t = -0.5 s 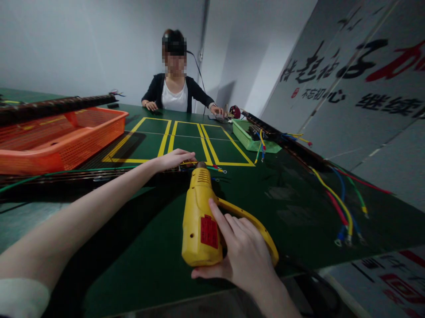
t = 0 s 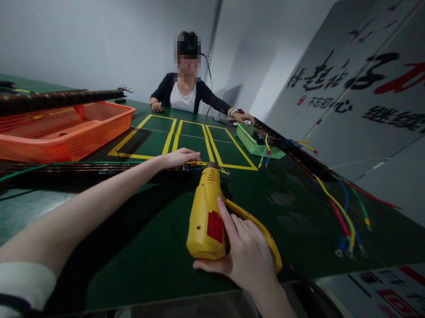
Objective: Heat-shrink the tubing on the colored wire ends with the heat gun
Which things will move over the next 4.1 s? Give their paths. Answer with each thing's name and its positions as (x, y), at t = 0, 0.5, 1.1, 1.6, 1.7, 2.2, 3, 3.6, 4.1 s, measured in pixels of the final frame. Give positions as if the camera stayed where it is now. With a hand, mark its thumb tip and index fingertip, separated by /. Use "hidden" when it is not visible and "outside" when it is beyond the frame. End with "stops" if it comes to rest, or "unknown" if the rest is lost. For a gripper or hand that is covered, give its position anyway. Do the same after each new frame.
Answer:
yellow heat gun: (209, 216) (183, 216) (214, 214) (192, 217) (184, 217) (187, 217) (186, 217) (207, 212) (202, 213)
right hand: (193, 268)/(221, 198) (163, 276)/(193, 197) (199, 261)/(226, 198) (174, 264)/(206, 197) (164, 267)/(198, 197) (167, 270)/(199, 197) (160, 275)/(198, 198) (188, 260)/(218, 195) (180, 267)/(214, 197)

